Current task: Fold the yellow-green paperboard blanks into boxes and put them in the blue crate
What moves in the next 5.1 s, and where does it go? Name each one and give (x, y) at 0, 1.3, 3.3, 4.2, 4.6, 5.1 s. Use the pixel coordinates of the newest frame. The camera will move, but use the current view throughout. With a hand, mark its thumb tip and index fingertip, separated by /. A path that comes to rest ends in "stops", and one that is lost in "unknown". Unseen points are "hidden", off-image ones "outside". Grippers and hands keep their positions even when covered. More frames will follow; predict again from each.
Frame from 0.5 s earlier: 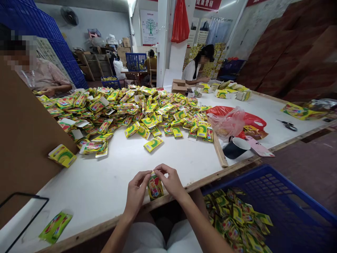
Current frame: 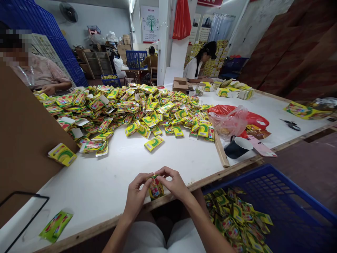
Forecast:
yellow-green paperboard box: (154, 143) (160, 172) hidden hidden hidden hidden
yellow-green paperboard box: (92, 145) (92, 145) (84, 148) (148, 191) (148, 193) (146, 196)
left hand: (152, 180)/(154, 174) (158, 177)/(154, 163) (99, 146)/(83, 146) (148, 183)/(152, 178) (150, 182)/(152, 178) (149, 185)/(152, 181)
right hand: (158, 176)/(155, 175) (166, 171)/(168, 164) (226, 188)/(225, 184) (157, 177)/(153, 178) (155, 178)/(152, 178) (155, 182)/(153, 183)

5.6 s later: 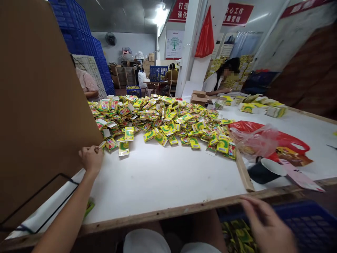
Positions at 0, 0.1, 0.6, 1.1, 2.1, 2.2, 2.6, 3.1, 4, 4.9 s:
yellow-green paperboard box: (95, 150) (104, 154) (172, 183) (173, 192) (172, 193) (172, 193) (215, 204) hidden hidden hidden
yellow-green paperboard box: (124, 148) (124, 148) (124, 148) (124, 148) (124, 148) (124, 148) (124, 148) (162, 178) (175, 190) (228, 201)
left hand: (101, 148)/(96, 147) (108, 150)/(106, 151) (169, 183)/(166, 174) (169, 185)/(172, 181) (169, 186)/(169, 180) (168, 186)/(165, 175) (150, 165)/(148, 158) (153, 167)/(156, 169) (170, 183)/(171, 181) (150, 169)/(146, 159)
right hand: (235, 202)/(233, 198) (216, 197)/(213, 194) (169, 184)/(167, 177) (178, 183)/(175, 183) (174, 185)/(173, 180) (174, 185)/(175, 177) (212, 192)/(209, 193) (183, 189)/(182, 183) (177, 182)/(173, 179) (222, 189)/(218, 189)

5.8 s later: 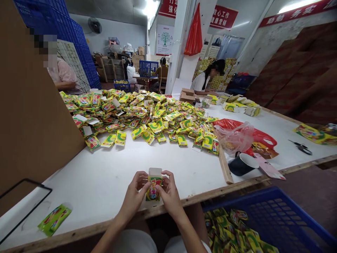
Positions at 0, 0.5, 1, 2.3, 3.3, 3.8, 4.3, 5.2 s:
yellow-green paperboard box: (154, 188) (152, 193) (149, 195) (154, 194) hidden hidden hidden hidden
yellow-green paperboard box: (121, 138) (121, 138) (121, 138) (121, 138) (151, 189) (157, 192) (155, 194) (154, 194)
left hand: (149, 180)/(148, 176) (150, 185)/(151, 179) (149, 182)/(150, 180) (146, 187)/(146, 176) (150, 179)/(152, 183) (154, 186)/(155, 181) (154, 184)/(156, 180) (152, 184)/(156, 180)
right hand: (157, 186)/(161, 176) (158, 179)/(156, 174) (153, 181)/(151, 181) (165, 187)/(160, 185) (156, 189)/(153, 177) (163, 185)/(164, 180) (161, 183)/(158, 179) (159, 182)/(156, 182)

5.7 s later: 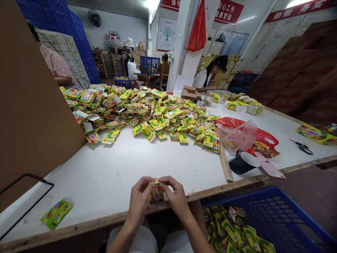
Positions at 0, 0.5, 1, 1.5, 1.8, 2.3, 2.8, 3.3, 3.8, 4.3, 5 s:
yellow-green paperboard box: (156, 192) (156, 192) (156, 190) (159, 190) (160, 189) (161, 189) (161, 190) (161, 191) (181, 193) hidden hidden
yellow-green paperboard box: (150, 134) (150, 134) (150, 134) (150, 134) (150, 134) (150, 134) (150, 134) (150, 134) (150, 134) (147, 133) (161, 188)
left hand: (155, 182)/(156, 182) (155, 186)/(153, 177) (154, 185)/(149, 177) (157, 188)/(156, 179) (158, 185)/(158, 176) (159, 181)/(161, 181) (159, 186)/(162, 182) (159, 188)/(161, 184) (173, 187)/(177, 180) (156, 145)/(154, 138) (158, 186)/(158, 179)
right hand: (161, 183)/(158, 182) (162, 184)/(158, 181) (164, 179)/(163, 176) (166, 176)/(165, 179) (164, 178)/(166, 182) (166, 178)/(166, 179) (164, 184)/(161, 182) (163, 186)/(162, 185) (191, 192)/(189, 191) unknown

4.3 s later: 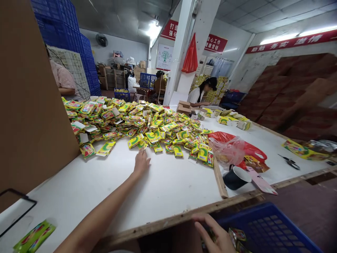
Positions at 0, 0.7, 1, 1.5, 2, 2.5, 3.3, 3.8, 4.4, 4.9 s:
yellow-green paperboard box: (143, 145) (155, 205) (156, 202) (155, 205) (161, 202) hidden hidden hidden hidden hidden
yellow-green paperboard box: (135, 141) (135, 141) (135, 141) (135, 141) (135, 141) (140, 148) (155, 201) (150, 202) (149, 200) (151, 195)
left hand: (151, 158)/(150, 151) (152, 203)/(152, 195) (154, 196)/(158, 190) (154, 193)/(155, 192) (152, 191)/(155, 185) (145, 153)/(144, 148) (145, 198)/(144, 187) (142, 198)/(144, 196) (142, 192)/(143, 193) (141, 197)/(144, 190)

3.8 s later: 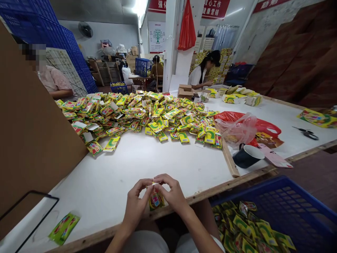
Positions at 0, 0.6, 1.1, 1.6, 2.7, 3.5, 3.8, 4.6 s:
yellow-green paperboard box: (156, 196) (155, 192) (156, 188) hidden hidden hidden hidden hidden
yellow-green paperboard box: (112, 144) (112, 144) (112, 144) (111, 143) (163, 191) (163, 193) (163, 193) hidden
left hand: (153, 187)/(154, 184) (152, 181)/(153, 182) (151, 186)/(153, 179) (115, 155)/(118, 155) (161, 188)/(163, 183) (159, 181)/(161, 180) (160, 187)/(162, 184) (160, 184)/(161, 185)
right hand: (157, 184)/(153, 183) (157, 179)/(155, 181) (167, 181)/(165, 183) unknown

